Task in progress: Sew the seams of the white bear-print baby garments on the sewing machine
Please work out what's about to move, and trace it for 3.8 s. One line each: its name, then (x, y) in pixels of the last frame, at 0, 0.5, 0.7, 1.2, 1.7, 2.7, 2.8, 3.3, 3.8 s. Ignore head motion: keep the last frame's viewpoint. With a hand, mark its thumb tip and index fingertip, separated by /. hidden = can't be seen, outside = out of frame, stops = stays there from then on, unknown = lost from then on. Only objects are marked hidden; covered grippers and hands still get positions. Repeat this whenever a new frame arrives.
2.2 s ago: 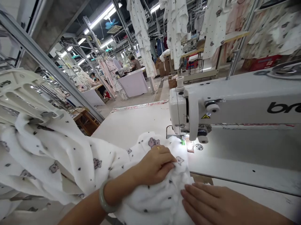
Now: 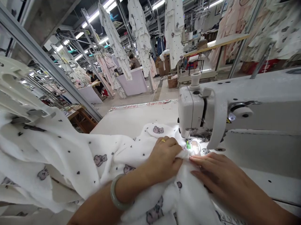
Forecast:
left hand: (178, 157)/(182, 157) (182, 157)/(182, 159) (179, 162)/(181, 167) (183, 171)/(190, 169) (183, 157)/(184, 161) (185, 165)/(193, 163) (186, 167)/(193, 163) (187, 171)/(193, 168) (186, 169)/(191, 165)
right hand: (195, 168)/(189, 158) (200, 177)/(192, 175) (206, 182)/(195, 178) (206, 183)/(202, 189) (205, 174)/(199, 175) (207, 178)/(209, 183) (209, 182)/(208, 186) (208, 191)/(211, 198) (205, 169)/(191, 163)

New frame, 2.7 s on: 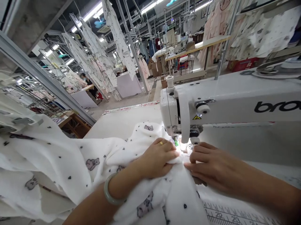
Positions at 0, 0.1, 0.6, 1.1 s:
right hand: (190, 169)/(192, 175) (191, 173)/(192, 177) (190, 181)/(194, 188) (188, 162)/(177, 158)

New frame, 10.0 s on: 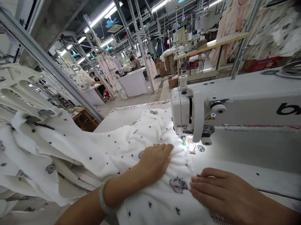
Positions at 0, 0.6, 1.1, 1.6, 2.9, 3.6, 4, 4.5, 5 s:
white bear-print garment: (132, 150) (132, 146) (132, 144) stops
left hand: (167, 155)/(171, 150) (176, 154)/(186, 152) (174, 152)/(181, 151) (175, 151)/(182, 147) (180, 146)/(173, 154) (177, 159)/(181, 154) (185, 165)/(178, 164) (188, 164)/(191, 162) (183, 158)/(187, 156)
right hand: (209, 195)/(189, 194) (200, 179)/(187, 183) (196, 168)/(186, 172) (191, 157)/(187, 166) (193, 161)/(189, 163) (197, 167)/(201, 176) (196, 166)/(200, 175) (198, 168)/(205, 178) (194, 161)/(194, 167)

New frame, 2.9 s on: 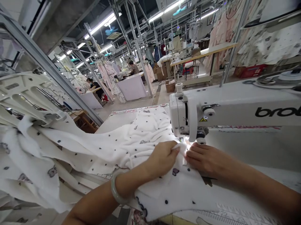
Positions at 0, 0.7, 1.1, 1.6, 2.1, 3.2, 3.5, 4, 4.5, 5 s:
left hand: (178, 147)/(172, 154) (176, 160)/(179, 155) (184, 165)/(177, 164) (186, 164)/(189, 162) (181, 158)/(185, 156) (179, 158)/(182, 158) (178, 154)/(181, 153) (180, 170)/(184, 151) (176, 162)/(177, 165) (181, 178)/(188, 163)
right hand: (191, 161)/(187, 163) (194, 166)/(198, 175) (193, 165)/(198, 174) (195, 167)/(202, 176) (192, 160)/(192, 167) (193, 159)/(195, 166) (191, 157)/(184, 152) (194, 181)/(180, 174) (195, 195)/(183, 194) (199, 203)/(200, 207)

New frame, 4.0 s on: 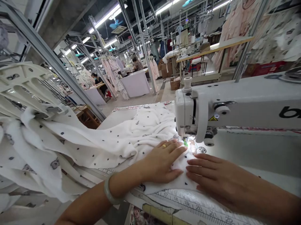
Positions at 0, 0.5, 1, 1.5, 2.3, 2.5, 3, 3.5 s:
white bear-print garment: (133, 141) (132, 142) (133, 140) (132, 137) (131, 136) stops
left hand: (183, 171)/(188, 151) (179, 163)/(180, 166) (184, 179)/(191, 164) (180, 157)/(189, 151) (186, 162)/(187, 162) (184, 160)/(187, 160) (187, 163)/(187, 163) (181, 155)/(184, 153)
right hand: (198, 183)/(183, 176) (199, 199)/(186, 196) (202, 207)/(203, 211) (195, 194)/(181, 177) (196, 169)/(199, 174) (198, 166)/(197, 171) (199, 166)/(197, 170) (195, 161)/(185, 157)

